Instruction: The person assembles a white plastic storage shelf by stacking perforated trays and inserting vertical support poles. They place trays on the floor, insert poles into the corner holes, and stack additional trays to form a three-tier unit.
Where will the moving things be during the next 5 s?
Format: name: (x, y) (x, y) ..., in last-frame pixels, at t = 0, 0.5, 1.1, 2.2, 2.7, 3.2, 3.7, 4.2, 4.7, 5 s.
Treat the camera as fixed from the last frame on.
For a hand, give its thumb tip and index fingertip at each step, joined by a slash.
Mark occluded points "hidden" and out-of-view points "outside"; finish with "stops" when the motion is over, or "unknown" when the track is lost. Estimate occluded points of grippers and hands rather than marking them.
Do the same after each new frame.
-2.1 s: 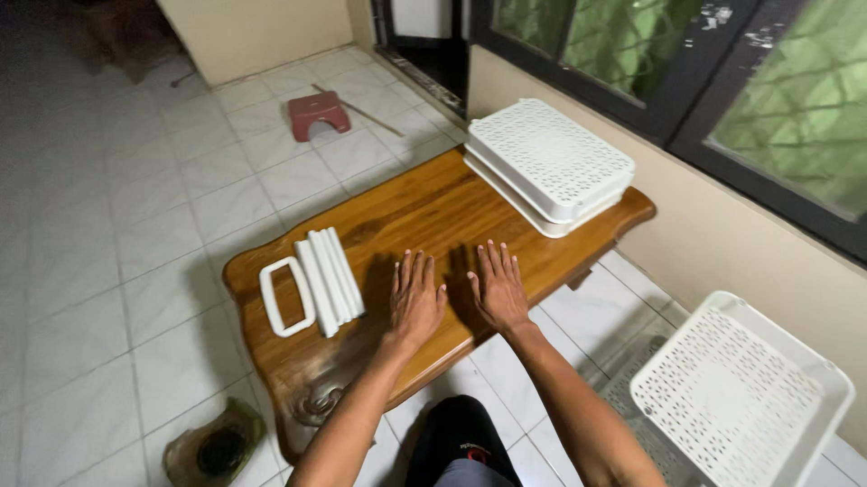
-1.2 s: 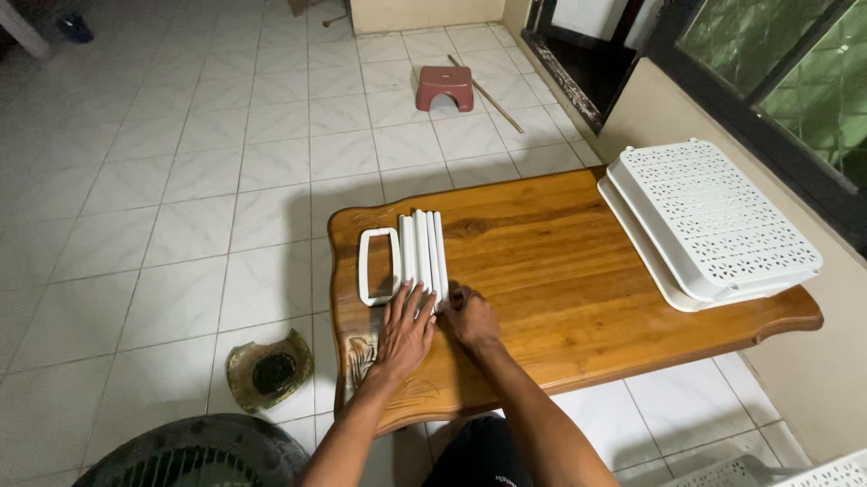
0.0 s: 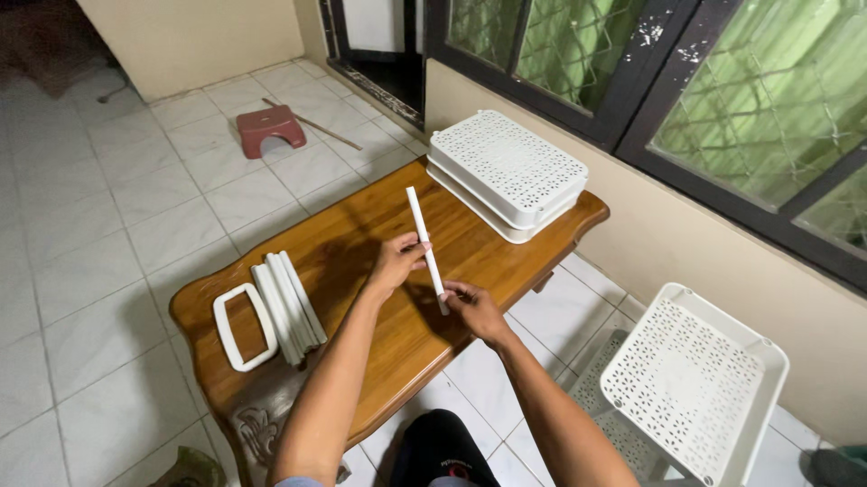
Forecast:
white support pole: (427, 250) (573, 281) (772, 435) (774, 466) (772, 464) (775, 460) (771, 451) stops
left hand: (427, 246)/(428, 239) (572, 281)/(576, 271) (763, 438)/(771, 426) (765, 475)/(778, 458) (779, 471)/(788, 451) (781, 468)/(786, 452) (688, 444)/(707, 426) (627, 404)/(636, 409) (610, 340)/(601, 312) (495, 293)/(479, 269)
right hand: (444, 298)/(439, 291) (566, 329)/(566, 316) (722, 460)/(729, 444) (732, 483)/(743, 465) (730, 479)/(741, 463) (730, 476)/(744, 461) (708, 486)/(732, 477) (685, 474)/(697, 452) (642, 375)/(669, 354) (536, 305)/(551, 277)

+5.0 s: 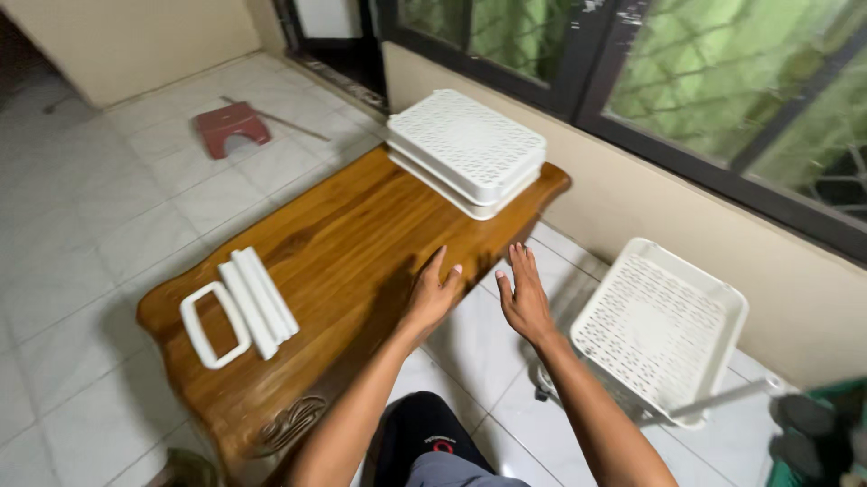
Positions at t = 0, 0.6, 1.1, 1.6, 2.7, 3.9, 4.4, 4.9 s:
white support pole: (274, 289) (274, 289) (264, 277) (295, 265) (618, 288) (619, 312) stops
left hand: (459, 268)/(443, 246) (278, 313)/(262, 298) (285, 332)/(263, 305) (291, 325)/(275, 306) (619, 293)/(621, 283) (625, 318)/(626, 304) (625, 315)/(621, 311) (615, 316)/(614, 311)
right hand: (499, 276)/(513, 247) (306, 302)/(299, 273) (290, 315)/(298, 295) (324, 295)/(324, 291) (598, 322)/(602, 309) (602, 334)/(607, 321) stops

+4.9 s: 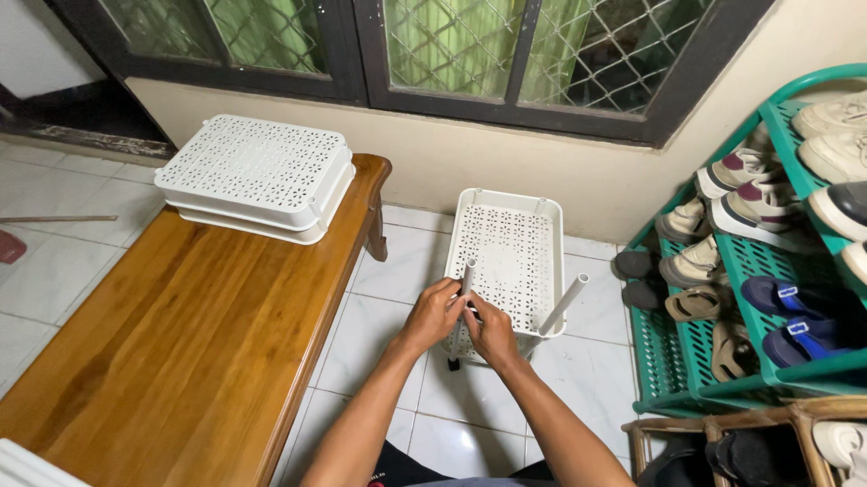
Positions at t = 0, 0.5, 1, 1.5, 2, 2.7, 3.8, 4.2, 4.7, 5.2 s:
white wheeled shelf unit: (505, 264) (504, 263) (506, 261) (481, 274) (487, 276) (487, 269) (493, 269) (493, 270) (508, 269) (502, 268)
white support pole: (467, 281) (563, 175) stops
left hand: (466, 290)/(464, 285) (447, 318)/(453, 305) (461, 323)/(461, 319) (536, 374)/(537, 343) (434, 288)/(435, 263) (417, 311)/(414, 301) (418, 302)/(423, 281) (469, 339)/(467, 319) (473, 334)/(469, 302) (458, 332)/(453, 317)
right hand: (463, 306)/(465, 288) (485, 326)/(483, 342) (504, 320)/(494, 334) (553, 306)/(558, 311) (578, 329)/(578, 323) (563, 315)/(569, 310) (476, 316)/(506, 308) (530, 310)/(545, 296) (544, 332)/(567, 314) (555, 333)/(563, 302)

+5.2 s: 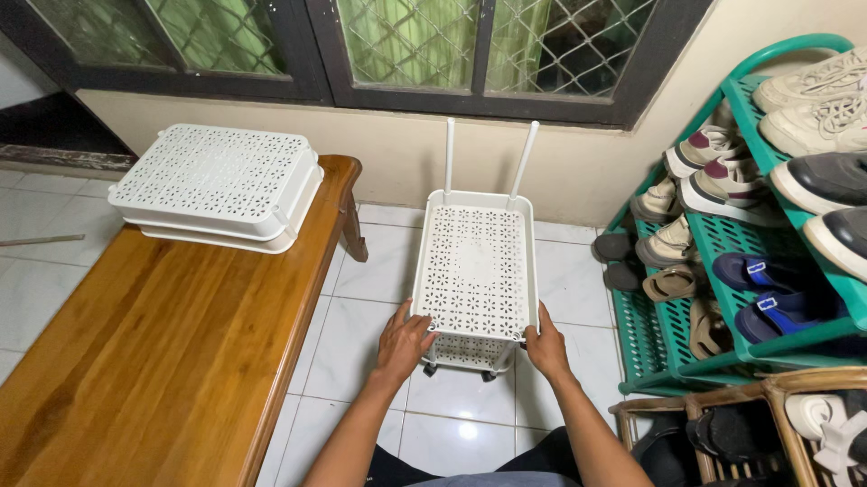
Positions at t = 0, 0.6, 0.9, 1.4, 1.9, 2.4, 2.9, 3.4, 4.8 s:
white support pole: hidden outside outside outside outside outside (56, 450) (165, 344) (543, 292)
left hand: (435, 336)/(429, 322) (422, 335)/(411, 308) (334, 350)/(313, 324) outside outside outside (51, 477)/(25, 484) (181, 349)/(182, 340) (538, 304)/(542, 290)
right hand: (532, 328)/(538, 297) (500, 309)/(511, 284) (370, 327)/(368, 293) (155, 460)/(130, 426) outside outside/(116, 485) (141, 465)/(146, 471) (220, 387)/(218, 382) (534, 322)/(536, 302)

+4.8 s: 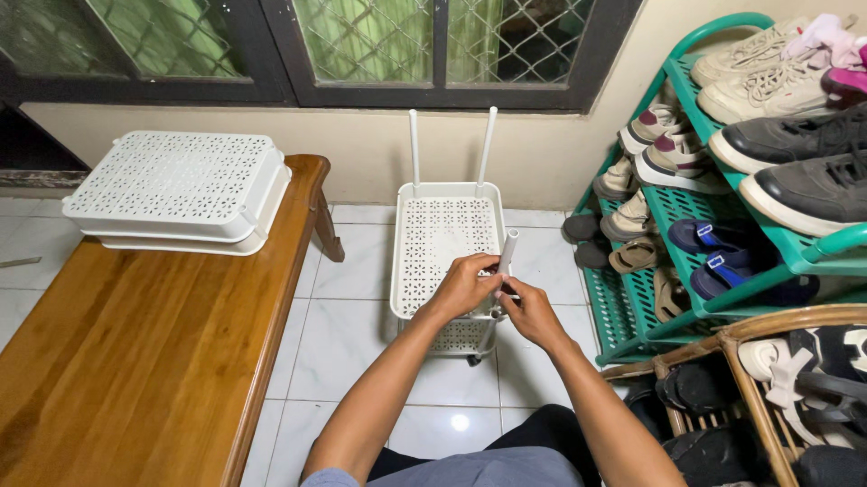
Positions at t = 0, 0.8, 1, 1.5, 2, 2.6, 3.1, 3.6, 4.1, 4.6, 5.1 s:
white support pole: outside outside outside outside outside outside outside outside outside outside (84, 451)
left hand: (500, 277)/(503, 264) (504, 292)/(507, 284) (504, 291)/(504, 284) (504, 292)/(505, 285) (503, 291)/(508, 282) (436, 306)/(433, 276) (241, 370)/(206, 345) outside outside outside (69, 475)/(66, 465)
right hand: (499, 296)/(500, 278) (502, 305)/(499, 289) (502, 305)/(500, 289) (502, 309)/(503, 291) (501, 308)/(504, 287) (458, 330)/(463, 298) (265, 350)/(249, 316) outside/(72, 482) outside outside (129, 472)/(114, 473)

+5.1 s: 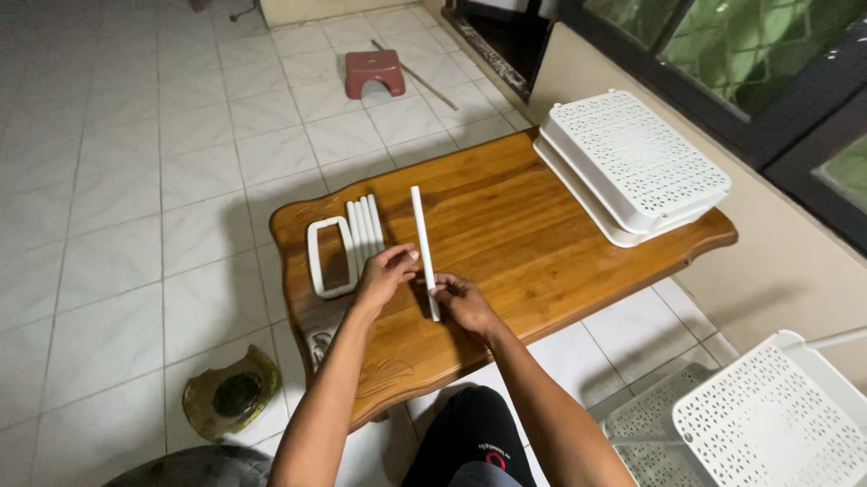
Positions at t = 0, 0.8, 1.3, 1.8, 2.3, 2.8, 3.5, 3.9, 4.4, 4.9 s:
white support pole: (425, 253) (704, 383) (751, 431) (746, 432) (746, 429) (751, 426) (745, 422) (748, 421) (745, 424) (738, 421)
left hand: (415, 258)/(413, 249) (700, 395)/(708, 385) (743, 439)/(740, 430) (738, 440)/(737, 433) (739, 437)/(731, 428) (740, 436)/(738, 428) (744, 437)/(732, 429) (743, 438)/(734, 430) (747, 438)/(728, 425) (737, 437)/(725, 426)
right hand: (433, 291)/(425, 282) (663, 425)/(669, 411) (703, 445)/(712, 429) (702, 445)/(710, 432) (697, 441)/(707, 429) (695, 440)/(712, 426) (692, 437)/(710, 424) (696, 439)/(709, 427) (693, 438)/(700, 426) (692, 436)/(700, 426)

